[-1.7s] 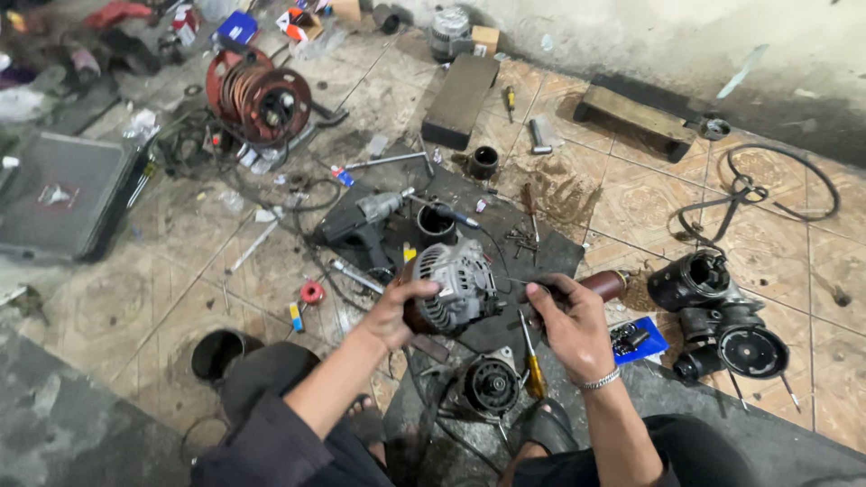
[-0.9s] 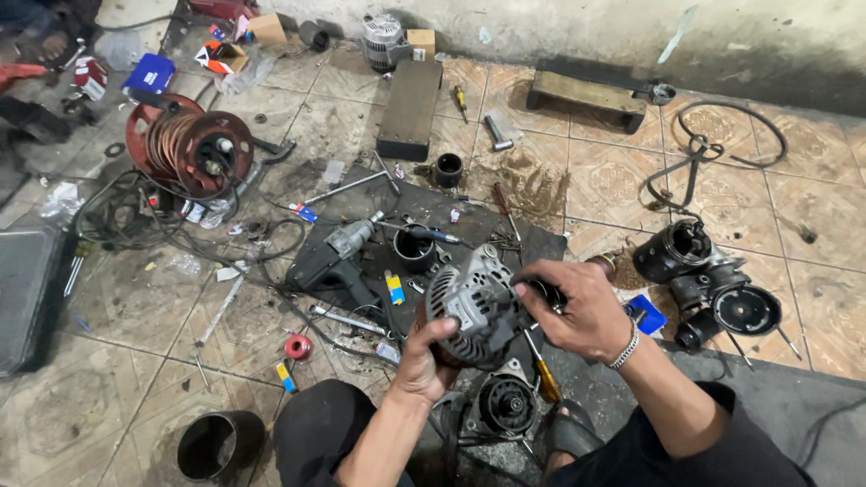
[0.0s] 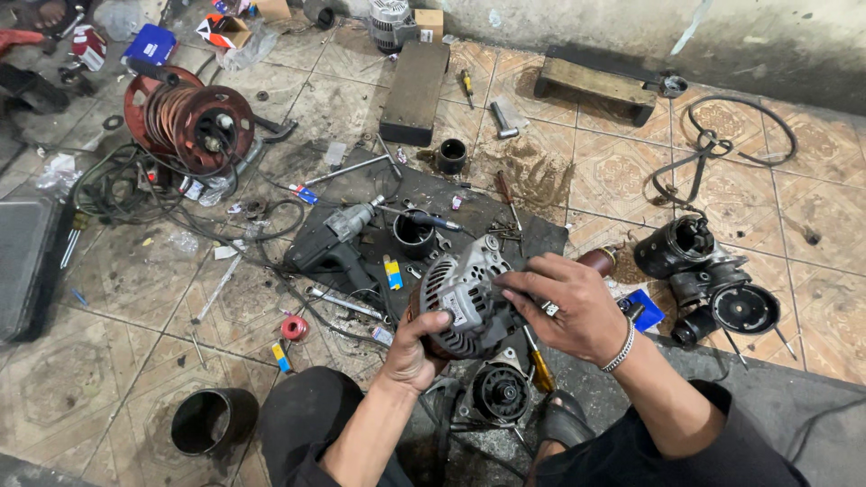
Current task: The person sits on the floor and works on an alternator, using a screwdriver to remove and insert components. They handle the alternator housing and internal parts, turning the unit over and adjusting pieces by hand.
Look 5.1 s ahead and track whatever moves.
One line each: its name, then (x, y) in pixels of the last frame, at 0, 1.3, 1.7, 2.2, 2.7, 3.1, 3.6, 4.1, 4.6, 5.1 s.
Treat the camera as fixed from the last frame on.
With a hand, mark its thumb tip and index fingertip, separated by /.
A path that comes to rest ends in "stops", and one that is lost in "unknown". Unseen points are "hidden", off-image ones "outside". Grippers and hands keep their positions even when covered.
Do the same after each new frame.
silver alternator rear housing with copper stator: (464, 300) (459, 305) (456, 305) (461, 312) (499, 329) (531, 359) (555, 349) (637, 317) (620, 329) (612, 331)
thin metal pin: (495, 285) (508, 303) hidden hidden hidden hidden hidden hidden hidden hidden
left hand: (445, 317)/(459, 277) (456, 327)/(457, 281) (462, 333)/(454, 279) (465, 340)/(464, 291) (468, 318)/(490, 303) (504, 354)/(519, 335) (538, 365)/(543, 313) (467, 343)/(454, 354) (466, 355)/(479, 373) (467, 350)/(473, 369)
right hand: (510, 298)/(503, 281) (521, 309)/(520, 303) (512, 299)/(511, 322) (515, 316)/(514, 331) (566, 301)/(559, 319) (572, 343)/(539, 340) (609, 339)/(571, 326) (710, 340)/(658, 300) (694, 346)/(644, 313) (680, 345)/(633, 314)

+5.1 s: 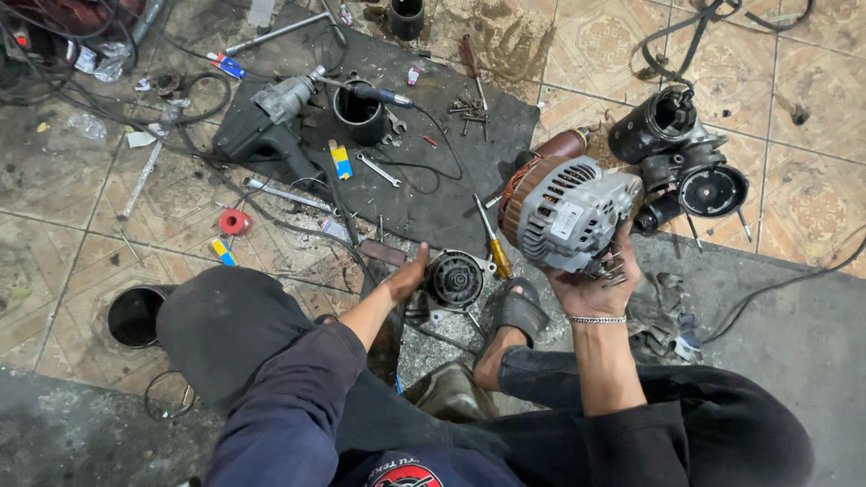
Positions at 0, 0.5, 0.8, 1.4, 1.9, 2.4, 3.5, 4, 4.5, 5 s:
silver alternator rear housing with copper stator: (568, 214) (506, 240) (467, 268) (468, 276) (473, 282) (470, 283) (466, 281) (464, 280) (466, 283) (465, 289)
left hand: (428, 242)/(437, 261) (430, 202)/(439, 217) (458, 224)/(469, 247) (464, 247)/(432, 245) (470, 257)/(439, 251) (466, 255)/(437, 252) (459, 257)/(435, 266) (459, 260)/(433, 272) (454, 246)/(423, 258) (451, 252)/(433, 273)
right hand: (634, 225)/(592, 196) (551, 233)/(525, 224) (486, 254)/(485, 246) (481, 266)/(483, 255) (485, 267)/(486, 261) (486, 266)/(481, 266) (482, 266)/(489, 261) (483, 265)/(491, 263) (491, 256)/(493, 257) (489, 255)/(494, 258)

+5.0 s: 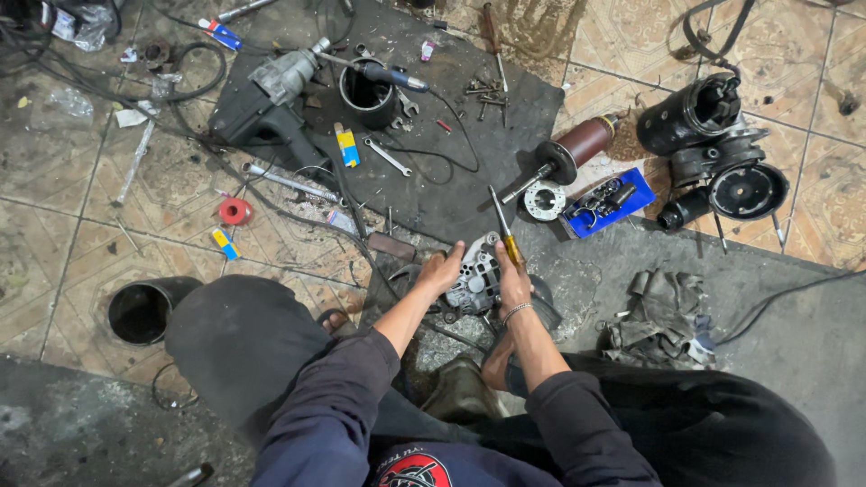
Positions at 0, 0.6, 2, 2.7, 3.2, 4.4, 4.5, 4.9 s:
left hand: (461, 241)/(441, 259) (455, 248)/(442, 263) (451, 247)/(443, 262) (454, 246)/(443, 252) (454, 244)/(436, 256) (453, 238)/(437, 258) (453, 235)/(435, 255) (435, 216)/(418, 237)
right hand: (501, 247)/(505, 248) (495, 252)/(501, 268) (500, 252)/(507, 264) (503, 249)/(503, 263) (503, 246)/(508, 252) (529, 247)/(515, 260) (545, 253)/(525, 264) (559, 258)/(534, 263)

